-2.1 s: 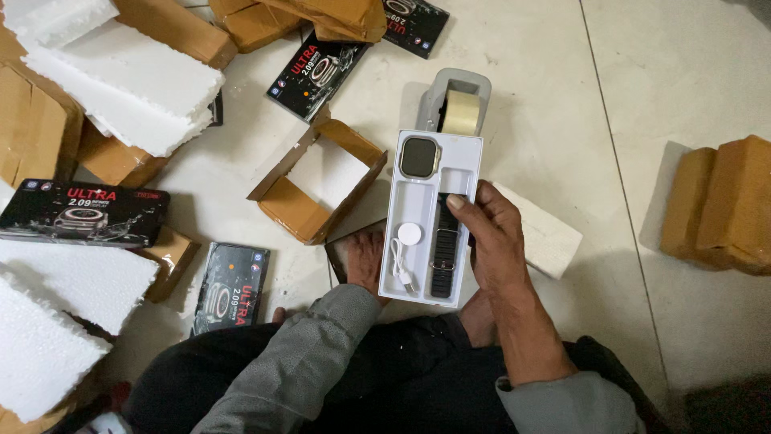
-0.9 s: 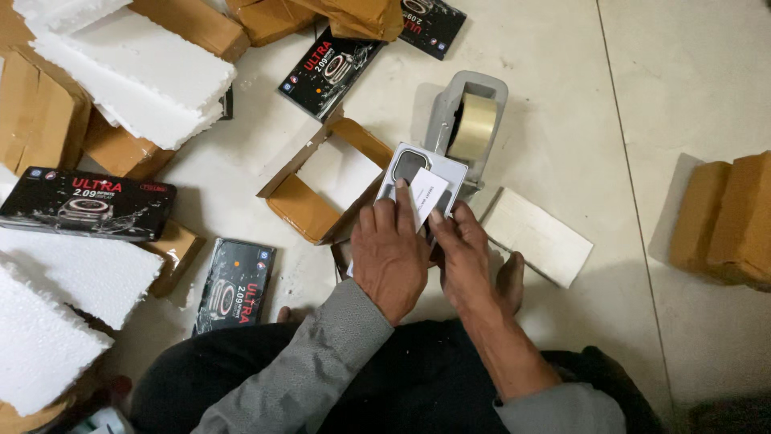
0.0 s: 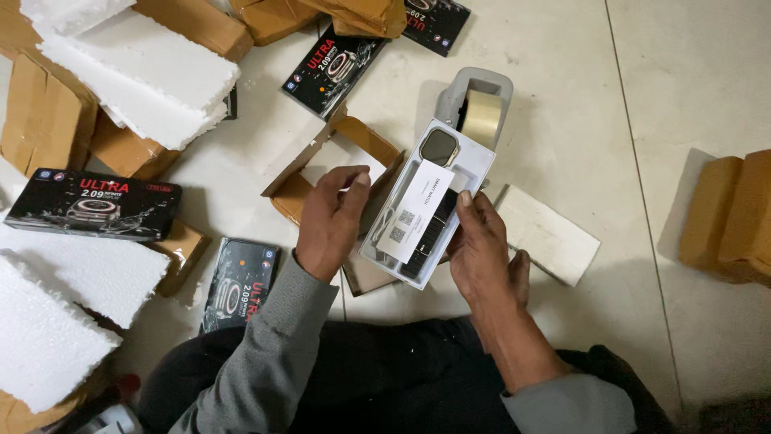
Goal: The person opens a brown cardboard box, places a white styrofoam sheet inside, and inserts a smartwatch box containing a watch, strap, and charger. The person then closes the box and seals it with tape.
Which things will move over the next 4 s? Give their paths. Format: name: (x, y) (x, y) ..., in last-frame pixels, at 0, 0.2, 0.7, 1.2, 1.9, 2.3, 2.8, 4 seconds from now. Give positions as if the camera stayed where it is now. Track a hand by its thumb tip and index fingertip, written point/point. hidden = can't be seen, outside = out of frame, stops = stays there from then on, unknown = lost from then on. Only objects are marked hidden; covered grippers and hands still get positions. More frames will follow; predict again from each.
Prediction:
white tray with smartwatch and strap: (429, 203) (435, 201) (416, 221) (414, 216) (435, 204) (548, 165) (572, 165) (497, 189)
white paper leaflet with QR codes: (416, 211) (418, 210) (397, 231) (401, 188) (440, 210) (553, 180) (585, 183) (510, 201)
black ULTRA smartwatch box lid: (367, 275) (367, 275) (367, 275) (367, 275) (393, 250) (399, 244) (390, 191) (388, 240)
open brown cardboard box with foam lining: (334, 172) (334, 172) (334, 172) (334, 172) (334, 172) (334, 172) (334, 172) (344, 202)
white charger puck with cable: (388, 225) (388, 227) (388, 231) (388, 236) (459, 202) (505, 179) (572, 199) (483, 213)
left hand: (368, 176)/(365, 167) (400, 209)/(378, 198) (399, 222)/(420, 166) (372, 183)/(367, 178) (395, 202)/(389, 208) (408, 275)/(405, 206) (367, 205)/(371, 195) (424, 230)/(381, 177)
right hand: (468, 195)/(452, 187) (466, 193)/(453, 184) (435, 206)/(428, 204) (442, 203)/(433, 197) (456, 201)/(459, 191) (574, 171)/(578, 162) (608, 174)/(600, 149) (522, 187)/(522, 177)

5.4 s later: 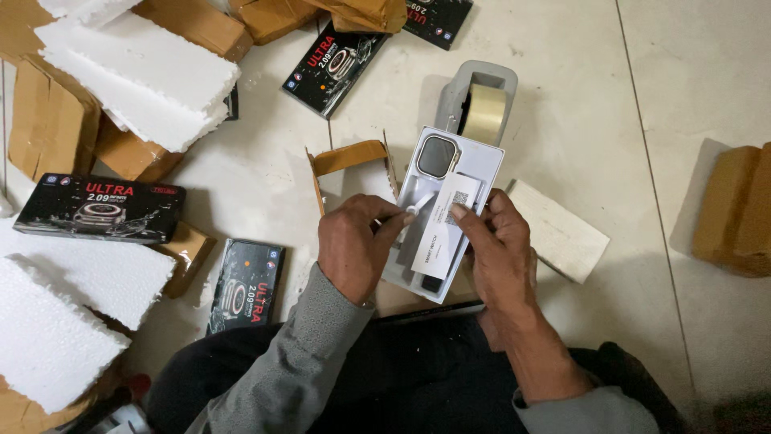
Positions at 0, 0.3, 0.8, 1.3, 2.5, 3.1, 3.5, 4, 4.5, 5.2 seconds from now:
white tray with smartwatch and strap: (442, 213) (445, 216) (441, 215) (543, 173) (508, 185) (447, 220) (452, 221) hidden hidden hidden
white paper leaflet with QR codes: (445, 225) (445, 227) (441, 226) (548, 186) (520, 202) (459, 221) hidden hidden hidden hidden
black ULTRA smartwatch box lid: (428, 301) (428, 301) (428, 301) (435, 286) (402, 245) (398, 211) (414, 221) (409, 218) (365, 173) (453, 144)
open brown cardboard box with foam lining: (353, 199) (353, 199) (353, 199) (353, 199) (353, 199) (353, 199) (353, 199) (353, 199) (353, 199) (262, 181)
white charger puck with cable: (410, 221) (406, 220) (415, 211) (502, 181) (472, 210) (427, 245) hidden hidden hidden hidden
left hand: (406, 216)/(396, 213) (411, 213)/(393, 207) (410, 228)/(397, 226) (429, 280)/(414, 254) (398, 241)/(375, 217) (416, 235)/(404, 200) (444, 254)/(388, 184) (440, 253)/(392, 175) (365, 187)/(316, 158) (325, 194)/(284, 168)
right hand: (459, 210)/(458, 201) (458, 211)/(458, 201) (453, 210)/(452, 199) (568, 171)/(571, 160) (538, 181)/(534, 164) (465, 200)/(462, 192) (460, 193)/(449, 178) (464, 206)/(401, 199) (403, 237)/(398, 218) (490, 206)/(466, 203)

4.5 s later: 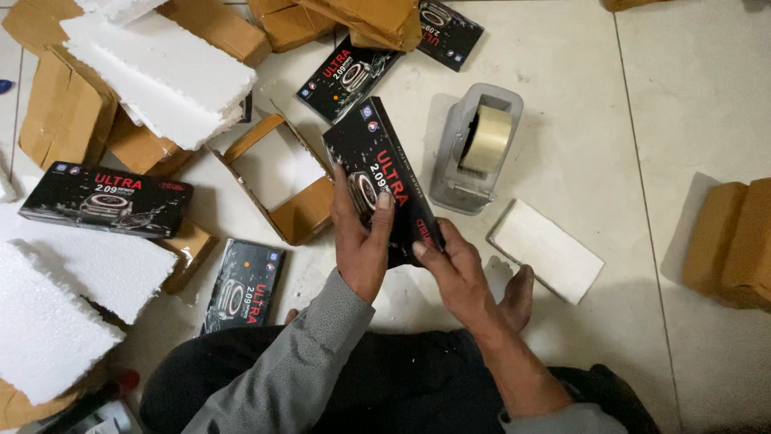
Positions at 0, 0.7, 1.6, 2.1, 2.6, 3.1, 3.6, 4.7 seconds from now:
black ULTRA smartwatch box lid: (383, 183) (469, 162) (416, 231) (393, 235) (386, 224) (388, 214) (398, 212) (389, 239)
open brown cardboard box with foam lining: (276, 180) (279, 185) (398, 213) (395, 227) (391, 229) (391, 219) (397, 213) (390, 237)
left hand: (381, 197)/(335, 166) (337, 202)/(299, 174) (430, 271)/(443, 261) (411, 323)/(404, 292) (409, 294)/(411, 296) (390, 277)/(373, 255) (367, 236)/(372, 234) (356, 236)/(344, 239)
right hand: (413, 247)/(409, 229) (502, 222)/(478, 219) (450, 234)/(439, 234) (399, 260)/(433, 205) (400, 269)/(404, 220) (420, 270)/(418, 234) (412, 278)/(411, 277) (424, 258)/(431, 254)

